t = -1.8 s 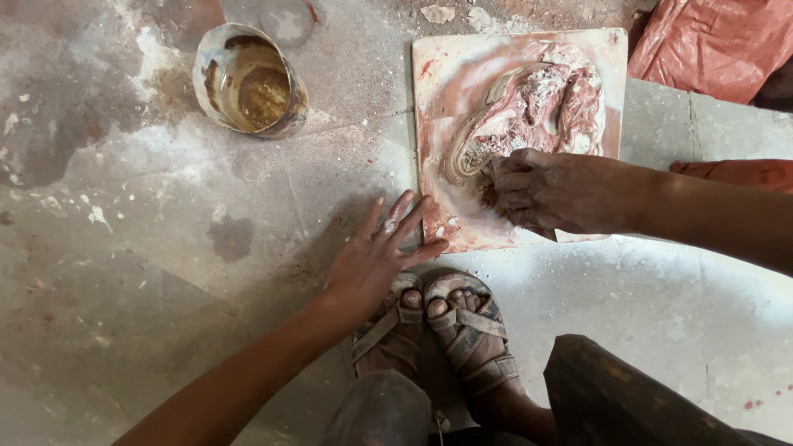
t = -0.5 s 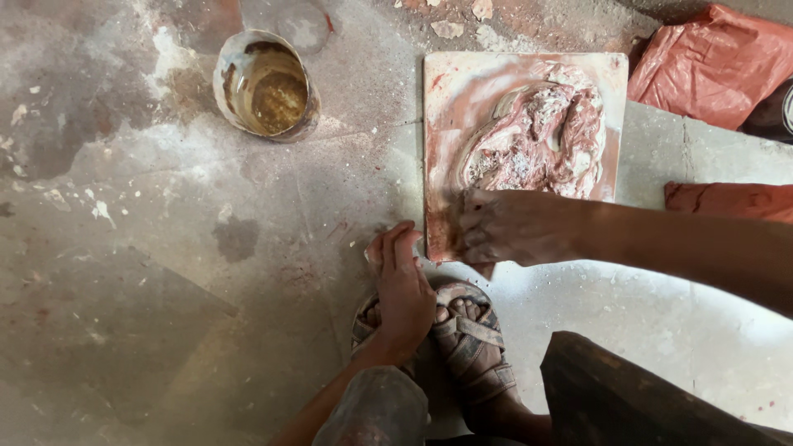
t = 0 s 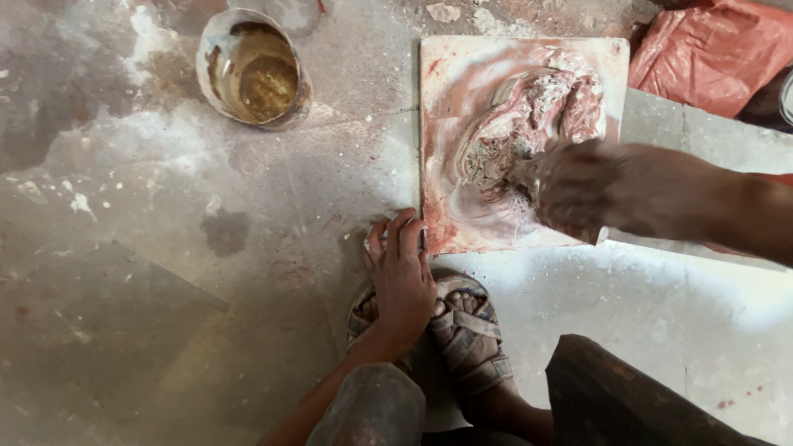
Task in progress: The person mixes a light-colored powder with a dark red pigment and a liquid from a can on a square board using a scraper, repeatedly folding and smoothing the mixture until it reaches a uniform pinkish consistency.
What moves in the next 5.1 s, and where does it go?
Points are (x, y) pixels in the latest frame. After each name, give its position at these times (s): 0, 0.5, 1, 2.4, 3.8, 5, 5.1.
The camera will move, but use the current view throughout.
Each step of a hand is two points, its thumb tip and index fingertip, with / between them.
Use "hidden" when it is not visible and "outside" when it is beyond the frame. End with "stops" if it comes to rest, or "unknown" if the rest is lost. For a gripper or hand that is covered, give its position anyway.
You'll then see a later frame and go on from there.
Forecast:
flat metal scraper: (530, 180) (546, 238) (536, 253) (668, 201) (514, 206) (516, 140) (499, 157)
mound of pink putty: (530, 134) (531, 147) (529, 150) (529, 150) (530, 131) (515, 153) (520, 137)
left hand: (422, 258)/(420, 226) (420, 257)/(419, 224) (419, 258)/(420, 226) (424, 253)/(430, 216) (441, 253)/(435, 202) stops
right hand: (603, 185)/(539, 203) (549, 274)/(541, 235) (560, 265)/(542, 238) (688, 210)/(690, 208) (541, 198)/(506, 192) (551, 143)/(509, 142) (538, 148)/(495, 141)

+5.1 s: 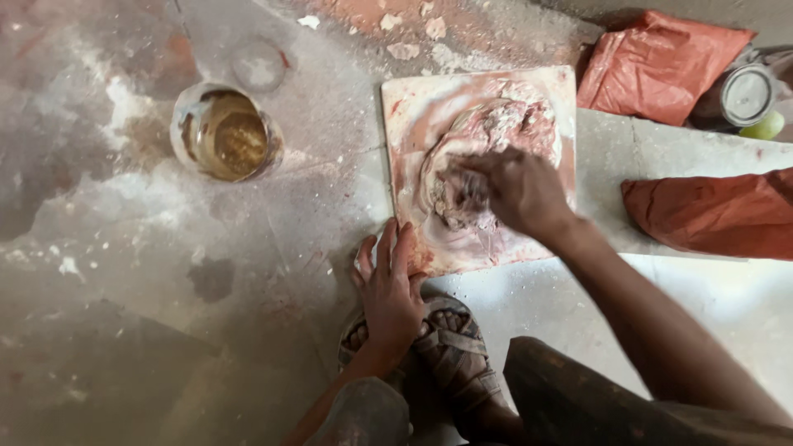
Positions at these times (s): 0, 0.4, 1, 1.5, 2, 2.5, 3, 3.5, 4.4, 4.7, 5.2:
flat metal scraper: (468, 181) (526, 134) (508, 154) (524, 88) (441, 169) (423, 155) (439, 217) (426, 182) (490, 208) (534, 143) (482, 180)
mound of pink putty: (486, 161) (485, 176) (482, 174) (491, 172) (489, 184) (497, 174) (504, 161) (505, 171) (495, 170) (492, 159) (490, 156)
left hand: (419, 276)/(409, 228) (417, 278)/(407, 230) (420, 276)/(407, 229) (415, 272)/(406, 227) (419, 273)/(401, 226) (423, 270)/(397, 226) (429, 274)/(386, 222) (428, 275)/(388, 222) (417, 274)/(399, 219) stops
right hand: (503, 170)/(463, 165) (540, 119)/(521, 117) (547, 144)/(516, 139) (545, 82)/(548, 100) (452, 166)/(441, 176) (437, 162)/(415, 162) (490, 230)/(471, 227) (471, 194)/(443, 171) (510, 206)/(502, 203) (564, 161)/(550, 163) (501, 172)/(471, 160)

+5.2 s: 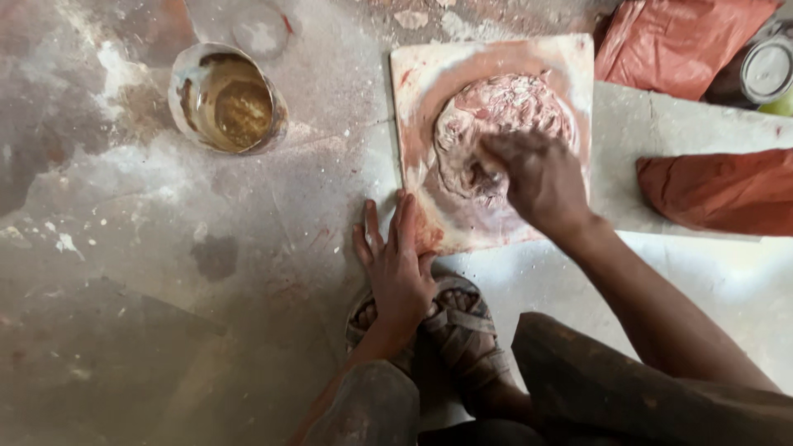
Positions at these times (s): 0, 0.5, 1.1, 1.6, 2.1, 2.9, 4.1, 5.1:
flat metal scraper: (493, 159) (499, 174) (506, 180) (519, 135) (517, 106) (542, 73) (486, 138) (493, 173)
mound of pink putty: (502, 134) (507, 144) (501, 158) (499, 157) (498, 156) (505, 148) (481, 159) (487, 159)
right hand: (514, 150)/(482, 138) (513, 167)/(486, 160) (524, 164)/(499, 163) (552, 126)/(534, 128) (539, 93)/(533, 96) (564, 63)/(559, 75) (518, 133)/(482, 133) (530, 159)/(487, 166)

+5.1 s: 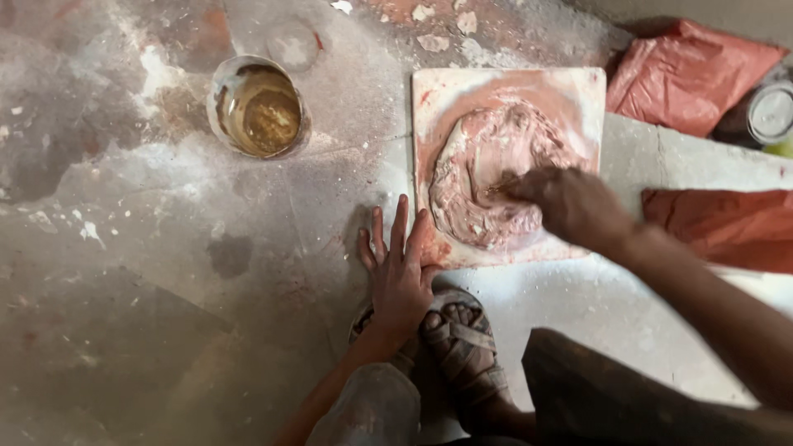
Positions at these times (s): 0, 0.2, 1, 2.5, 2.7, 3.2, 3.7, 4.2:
flat metal scraper: (503, 190) (511, 124) (445, 162) (582, 198) (519, 198) (509, 209) (527, 151) (479, 171)
mound of pink putty: (498, 176) (498, 180) (512, 169) (517, 168) (519, 156) (514, 158) (509, 164) (512, 156)
left hand: (439, 264)/(423, 211) (443, 263)/(424, 212) (449, 266)/(417, 214) (442, 261)/(405, 204) (442, 261)/(406, 203) (444, 261)/(406, 201) (445, 263)/(409, 209) (446, 265)/(411, 211)
right hand: (539, 177)/(498, 182) (530, 120)/(503, 125) (460, 162)/(434, 177) (606, 186)/(596, 180) (537, 193)/(542, 200) (557, 204)/(521, 212) (545, 137)/(526, 134) (496, 152)/(465, 156)

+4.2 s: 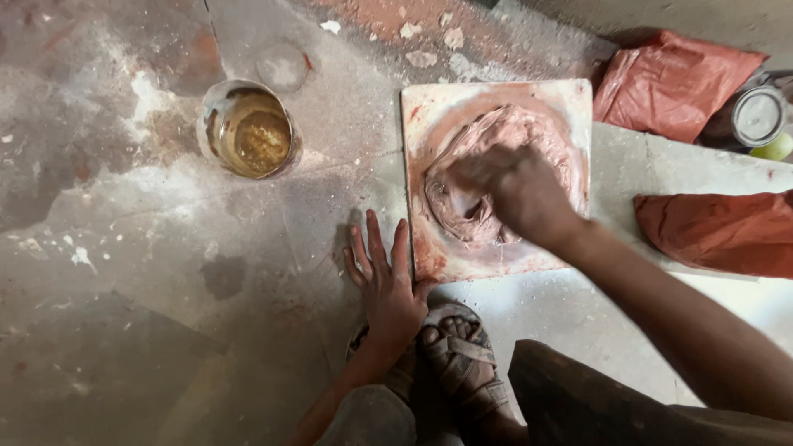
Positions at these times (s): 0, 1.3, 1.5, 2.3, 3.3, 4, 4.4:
flat metal scraper: (466, 186) (488, 155) (488, 188) (440, 217) (455, 126) (501, 207) (501, 236)
mound of pink putty: (498, 171) (492, 174) (491, 179) (518, 160) (513, 196) (512, 173) (503, 183)
right hand: (482, 167)/(452, 172) (511, 144)/(473, 136) (529, 180)/(483, 193) (457, 222)/(458, 224) (493, 136)/(450, 149) (511, 202)/(517, 210) (518, 230)/(489, 218)

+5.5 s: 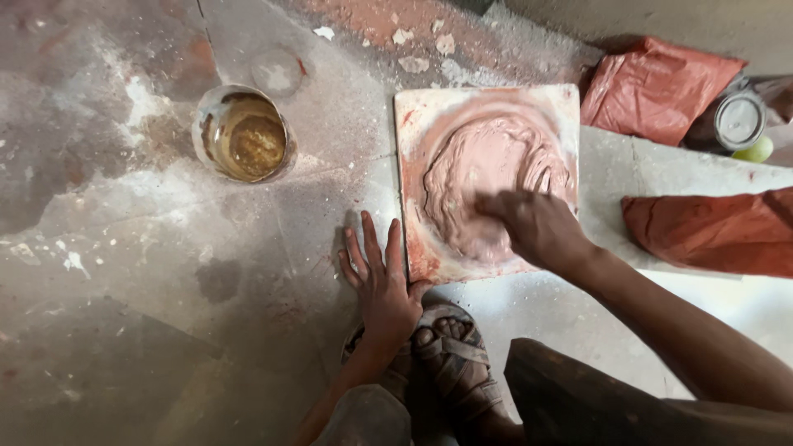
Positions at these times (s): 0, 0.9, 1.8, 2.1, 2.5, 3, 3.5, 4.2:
flat metal scraper: (488, 213) (429, 179) (451, 228) (487, 118) (552, 250) (497, 228) (491, 212) (483, 195)
mound of pink putty: (493, 183) (498, 197) (507, 181) (514, 191) (507, 186) (502, 183) stops
right hand: (512, 197)/(474, 198) (452, 175)/(452, 187) (494, 214)/(456, 218) (518, 121)/(476, 126) (568, 238)/(555, 239) (515, 208)/(488, 202) (534, 204)/(479, 210) (482, 186)/(454, 182)

